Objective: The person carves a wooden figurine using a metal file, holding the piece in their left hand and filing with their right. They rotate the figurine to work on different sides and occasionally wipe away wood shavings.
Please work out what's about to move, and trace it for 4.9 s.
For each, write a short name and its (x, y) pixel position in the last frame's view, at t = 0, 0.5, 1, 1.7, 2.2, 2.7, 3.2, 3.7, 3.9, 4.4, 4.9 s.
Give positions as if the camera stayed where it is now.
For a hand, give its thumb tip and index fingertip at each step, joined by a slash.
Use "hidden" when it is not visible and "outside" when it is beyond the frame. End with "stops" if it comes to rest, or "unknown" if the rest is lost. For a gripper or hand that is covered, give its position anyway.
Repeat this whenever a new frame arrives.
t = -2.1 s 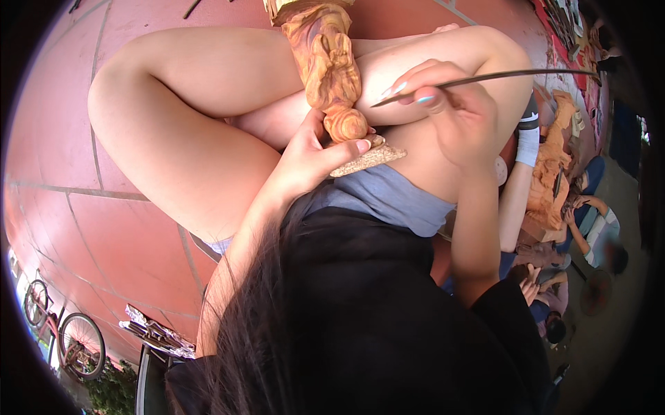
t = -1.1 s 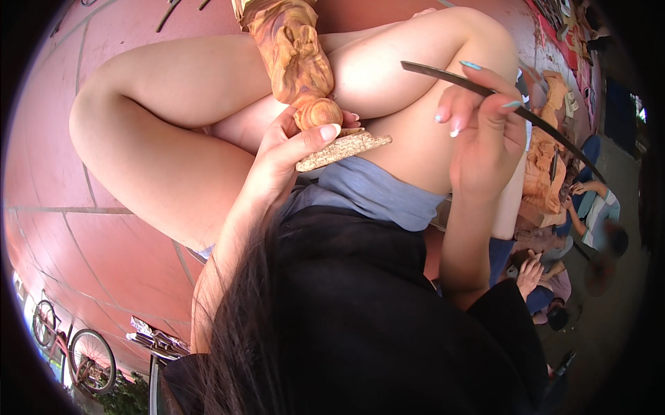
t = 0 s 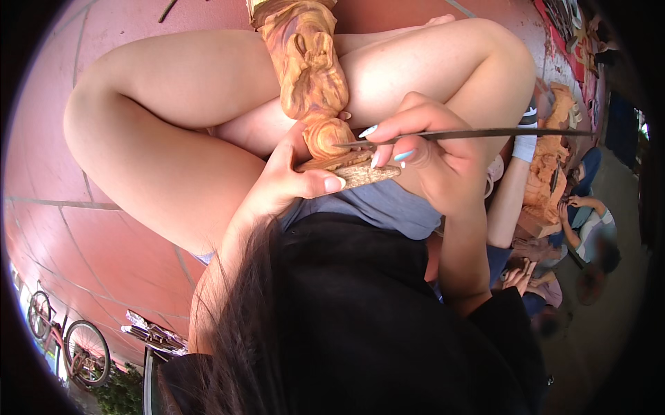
long flat metal file: (465, 133) (450, 184) (431, 221) (455, 175) (441, 188) (438, 171) (446, 161) (442, 161) (462, 161) (449, 161) (434, 157)
left hand: (336, 184)/(342, 117) (352, 176)/(340, 120) (358, 182)/(341, 123) (355, 181)/(346, 121) (352, 181)/(342, 122) (351, 180)/(341, 121) (355, 182)/(341, 123) (350, 181)/(340, 122) (349, 181)/(341, 121) (343, 181)/(340, 120) (343, 182)/(338, 121)
right hand: (389, 147)/(376, 136) (360, 168)/(357, 155) (361, 180)/(368, 170) (384, 155)/(384, 144) (369, 163)/(382, 163) (362, 166)/(373, 162) (377, 165)/(389, 160) (365, 173)/(376, 164) (385, 173)/(395, 163) (371, 175)/(387, 166) (358, 174)/(373, 167)

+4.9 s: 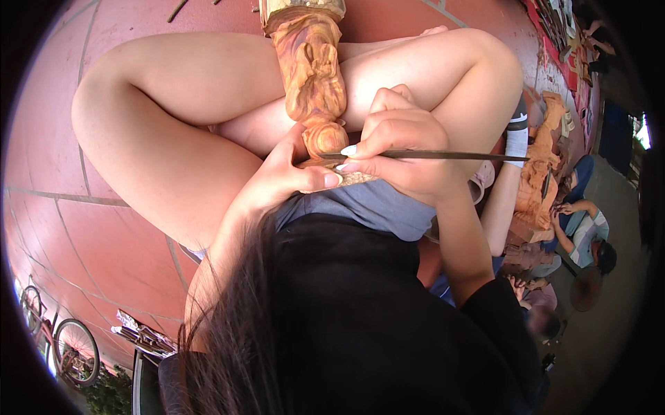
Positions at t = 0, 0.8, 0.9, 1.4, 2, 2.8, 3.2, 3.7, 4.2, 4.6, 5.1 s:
carved wooden figurine: (314, 79) (314, 79) (315, 77) (319, 81) (324, 82) (330, 72) (327, 73) (330, 75) (323, 77) stops
long flat metal file: (424, 155) (450, 151) (435, 153) (435, 151) (464, 145) (479, 117) (479, 126) (454, 138) (453, 146) (444, 145) (446, 149)
left hand: (338, 178)/(335, 124) (335, 181)/(335, 125) (333, 178)/(334, 123) (332, 180)/(335, 124) (335, 173)/(349, 120) (344, 140)/(293, 48) (343, 108)/(288, 56) (349, 138)/(356, 126) (337, 144)/(340, 127) stops
right hand: (353, 170)/(367, 163) (375, 166)/(392, 159) (353, 170)/(370, 164) (362, 165)/(376, 155) (397, 142)/(408, 137) (438, 103)/(429, 104) (423, 117)/(420, 119) (385, 113)/(390, 128) (393, 122)/(391, 132) (386, 119)/(383, 128) (393, 118)/(386, 133)

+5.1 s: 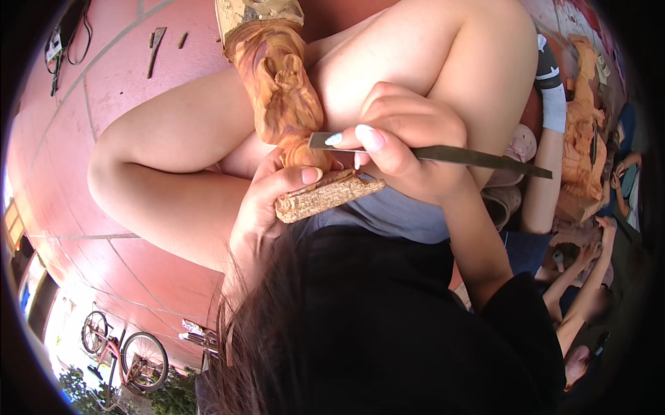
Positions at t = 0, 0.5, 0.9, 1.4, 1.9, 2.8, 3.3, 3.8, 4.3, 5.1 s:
carved wooden figurine: (285, 100) (283, 100) (285, 100) (284, 98) (277, 85) (278, 88) (282, 90) stops
long flat metal file: (434, 153) (444, 145) (460, 130) (431, 99) (436, 133) (427, 122) (424, 136) (436, 153) (426, 176) (418, 180)
left hand: (314, 172)/(329, 140) (303, 175)/(324, 144) (299, 146)/(325, 144) (303, 164)/(331, 134) (263, 115)/(289, 115) (250, 125)/(290, 121) (255, 125)/(290, 116) (256, 128)/(292, 118) (256, 125)/(285, 116) (271, 123)/(297, 112)
right hand: (352, 134)/(355, 149) (365, 140)/(358, 150) (414, 107)/(386, 131) (375, 99)/(363, 89) (337, 125)/(340, 124) (341, 118)/(326, 126) (340, 125)/(328, 126) (347, 144)/(344, 138) (349, 153)/(343, 145) (354, 145)/(336, 136)

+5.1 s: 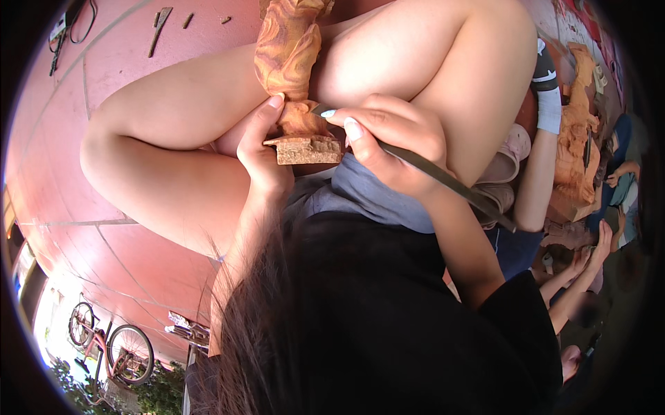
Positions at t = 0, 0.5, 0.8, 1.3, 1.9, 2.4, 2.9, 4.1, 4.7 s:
carved wooden figurine: (289, 66) (289, 70) (288, 67) (285, 69) (286, 72) (285, 69) (284, 68) (285, 66) (292, 47)
long flat metal file: (420, 162) (431, 175) (427, 158) (405, 44) (389, 52) (349, 45) (347, 41) (350, 49) (452, 30)
left hand: (274, 102)/(301, 95) (268, 102)/(295, 96) (262, 103)/(286, 95) (260, 104)/(301, 99) (254, 107)/(289, 93) (250, 103)/(291, 99) (253, 101)/(296, 97) (251, 102)/(293, 97) (271, 95)/(313, 101)
right hand: (358, 124)/(341, 114) (362, 140)/(346, 135) (358, 124)/(342, 116) (339, 85)/(326, 93) (326, 96)/(324, 107) (313, 69)/(312, 76) (311, 55)/(310, 63) (313, 70)/(315, 86) (405, 24)/(382, 28)

